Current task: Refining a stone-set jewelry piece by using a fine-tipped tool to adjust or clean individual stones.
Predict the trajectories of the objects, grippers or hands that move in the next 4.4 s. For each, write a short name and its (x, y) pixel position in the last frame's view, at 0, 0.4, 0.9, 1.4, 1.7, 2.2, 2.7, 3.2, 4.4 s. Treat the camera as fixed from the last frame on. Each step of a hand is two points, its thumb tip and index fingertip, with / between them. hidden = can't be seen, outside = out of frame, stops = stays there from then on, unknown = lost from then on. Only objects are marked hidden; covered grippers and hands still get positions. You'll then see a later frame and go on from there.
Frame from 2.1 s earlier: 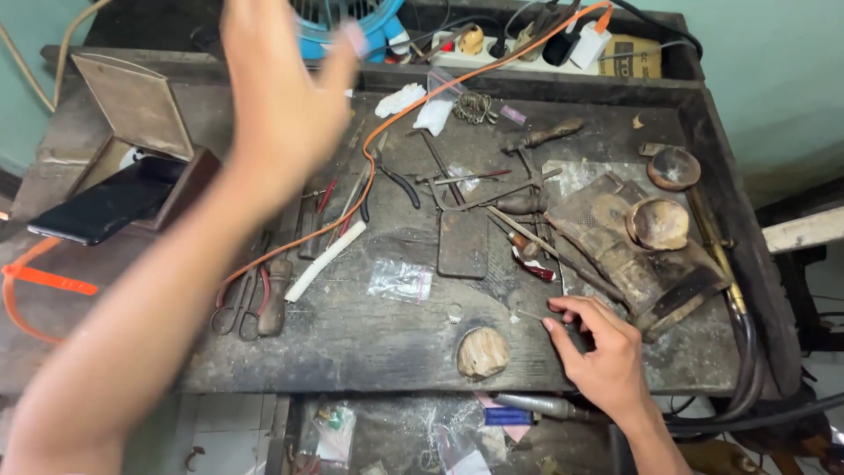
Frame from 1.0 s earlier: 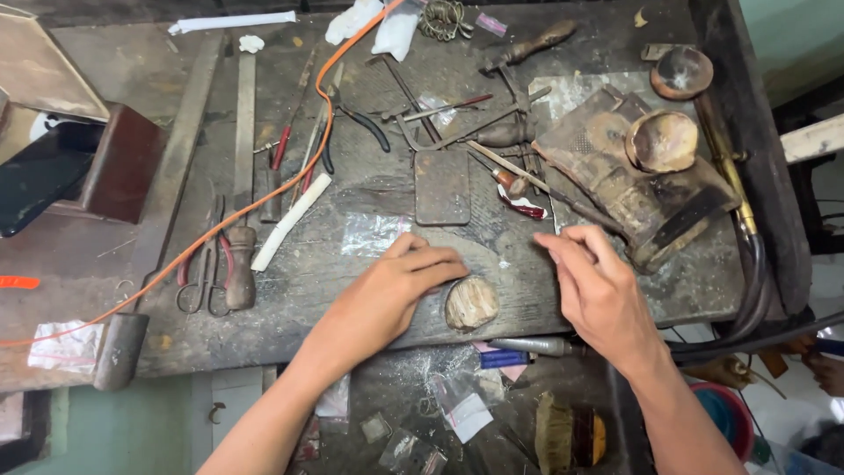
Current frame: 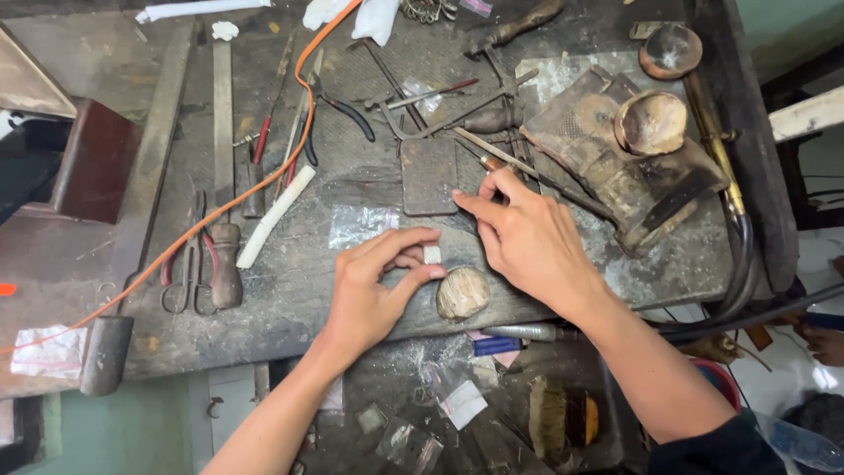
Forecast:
silver stone-set ring: (431, 253) (474, 250) (473, 270) (483, 276) stops
fine-tipped metal hand tool: hidden (505, 256) (515, 253) (506, 255) (522, 260) (503, 278) hidden hidden hidden
left hand: (442, 264)/(440, 238) (491, 261)/(481, 240) (502, 280)/(479, 260) (503, 287)/(488, 267) (491, 287)/(497, 265) stops
right hand: (487, 220)/(463, 208) (535, 275)/(510, 261) (535, 277)/(511, 266) (535, 272)/(511, 263) (548, 274)/(524, 258) (525, 294)/(509, 272) (522, 297)/(505, 272) stops

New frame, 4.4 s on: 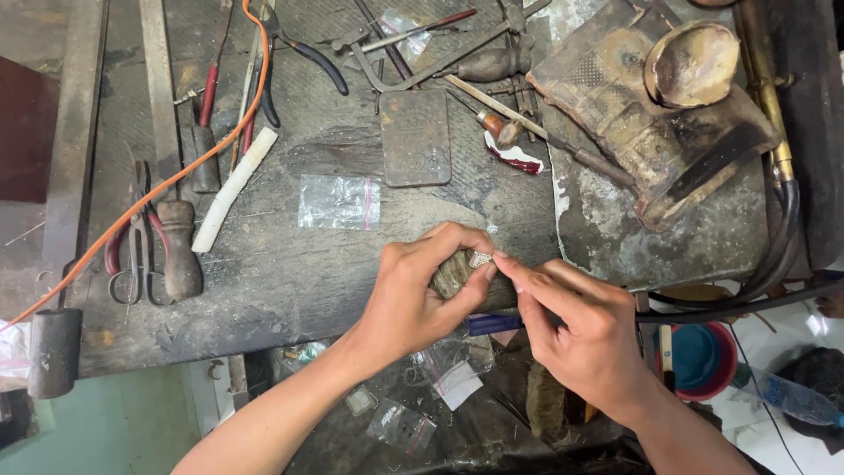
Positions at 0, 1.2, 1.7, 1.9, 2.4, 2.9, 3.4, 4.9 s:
silver stone-set ring: (480, 259) (478, 261) (477, 260) (478, 260) (478, 261) (475, 263) (475, 265) (548, 267)
left hand: (489, 268)/(490, 250) (482, 268)/(488, 254) (489, 268)/(485, 253) (486, 269)/(485, 252) (485, 267)/(482, 257) (485, 268)/(479, 261) (487, 271)/(482, 260) (536, 298)/(536, 245)
right hand: (521, 280)/(500, 253) (521, 291)/(495, 256) (527, 290)/(501, 256) (523, 288)/(498, 255) (521, 290)/(497, 256) (527, 292)/(498, 253) (531, 288)/(496, 251) (564, 278)/(580, 261)

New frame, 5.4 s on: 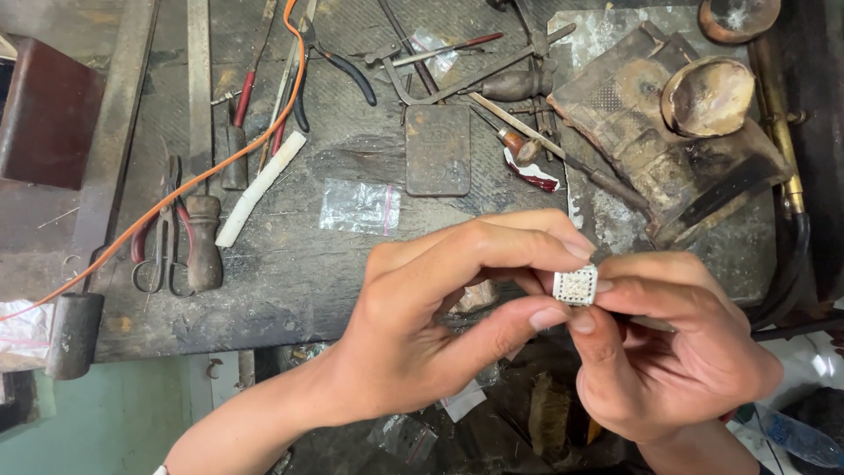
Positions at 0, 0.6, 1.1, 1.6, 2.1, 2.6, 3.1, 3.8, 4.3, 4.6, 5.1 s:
silver stone-set ring: (575, 285) (570, 289) (561, 281) (551, 270) (488, 262) (488, 265) stops
left hand: (558, 306)/(567, 259) (556, 305)/(570, 272) (552, 311)/(555, 261) (545, 297)/(550, 238) (502, 276)/(509, 256) (502, 273)/(503, 258) (501, 273)/(501, 262) (496, 270)/(498, 265) (500, 276)/(503, 258) (499, 276)/(501, 248) (485, 258)/(502, 257)
right hand: (586, 304)/(601, 286) (582, 301)/(594, 286) (571, 298)/(583, 280) (561, 290)/(572, 273) (535, 287)/(518, 249) (527, 294)/(507, 258) (527, 296)/(505, 261) (531, 296)/(512, 266) (538, 292)/(514, 257) (529, 286)/(514, 257) (518, 298)/(504, 274)

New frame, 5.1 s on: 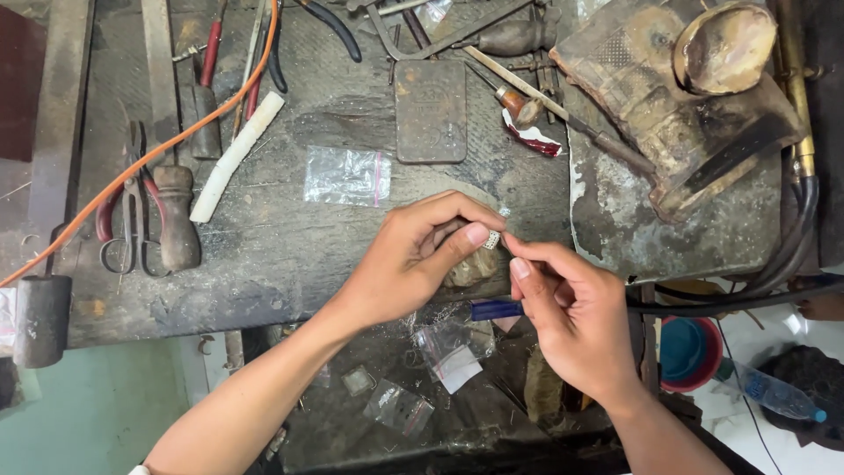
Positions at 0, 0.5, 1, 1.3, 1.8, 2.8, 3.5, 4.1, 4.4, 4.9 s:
silver stone-set ring: (491, 240) (490, 241) (490, 241) (494, 238) (489, 235) (468, 203) (487, 214) (494, 237) stops
fine-tipped metal hand tool: hidden hidden hidden (522, 227) (522, 222) (521, 214) (535, 218) (514, 246) hidden hidden
left hand: (485, 229)/(503, 228) (488, 233)/(498, 233) (489, 234)/(494, 236) (489, 235)/(503, 228) (498, 252)/(504, 228) (473, 218)/(479, 187) (482, 223)/(500, 198) (470, 241)/(508, 223) (473, 251)/(504, 227) (481, 252)/(499, 227)
right hand: (518, 271)/(503, 246) (508, 272)/(503, 265) (506, 273)/(506, 280) (535, 242)/(519, 218) (490, 139)/(456, 128) (541, 232)/(521, 211) (555, 232)/(541, 213) (538, 262)/(521, 239) (536, 266)/(516, 240) (528, 268)/(509, 241)

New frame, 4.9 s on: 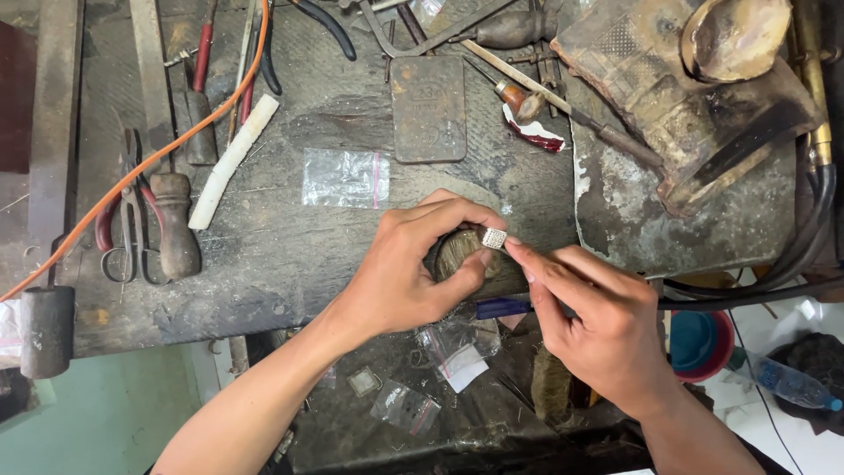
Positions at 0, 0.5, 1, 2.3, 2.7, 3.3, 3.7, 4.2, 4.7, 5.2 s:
left hand: (482, 255)/(500, 229) (482, 256)/(497, 230) (488, 255)/(498, 232) (486, 256)/(499, 232) (484, 256)/(497, 231) (485, 255)/(497, 230) (488, 253)/(499, 230) (489, 252)/(498, 231) (493, 252)/(501, 235) (499, 250)/(500, 239)
right hand: (531, 268)/(511, 242) (529, 268)/(510, 241) (527, 268)/(507, 245) (527, 271)/(510, 243) (537, 272)/(512, 242) (530, 274)/(509, 245) (526, 272)/(505, 245) (529, 271)/(505, 248) (530, 281)/(511, 261) (526, 280)/(511, 278)

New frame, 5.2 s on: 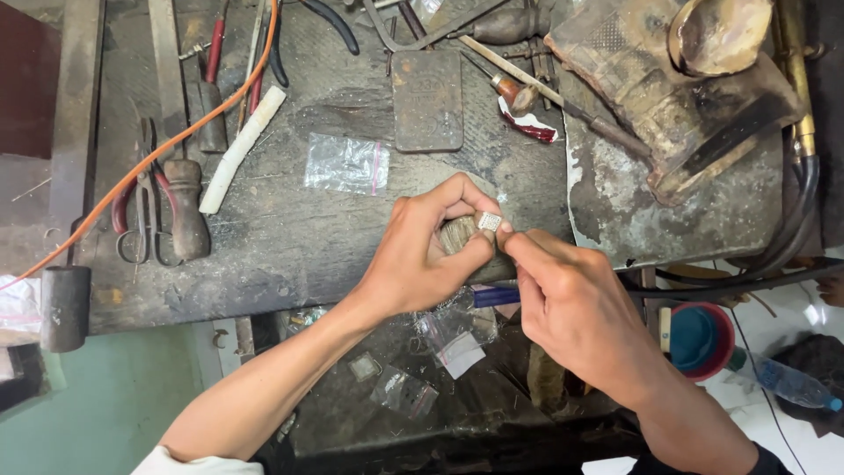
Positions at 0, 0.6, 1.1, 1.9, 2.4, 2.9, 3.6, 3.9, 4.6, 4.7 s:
silver stone-set ring: (489, 222) (488, 224) (543, 184) (570, 189) (570, 195) (498, 198) (498, 225) stops
fine-tipped metal hand tool: hidden (519, 234) (551, 228) (641, 210) (642, 217) (555, 170) (517, 228) (513, 234) hidden hidden
left hand: (494, 233)/(494, 223) (484, 237)/(497, 215) (543, 212)/(544, 163) (572, 223)/(568, 157) (569, 219)/(571, 172) (520, 222)/(518, 165) (497, 233)/(508, 216) (499, 237)/(507, 219) (498, 238)/(503, 225) (498, 238)/(503, 225)
right hand: (520, 263)/(506, 262) (533, 248)/(515, 217) (549, 193)/(557, 158) (584, 200)/(606, 156) (590, 202)/(612, 164) (550, 195)/(546, 144) (529, 243)/(515, 214) (528, 247)/(517, 223) (526, 247)/(511, 223) (526, 247)/(510, 224)

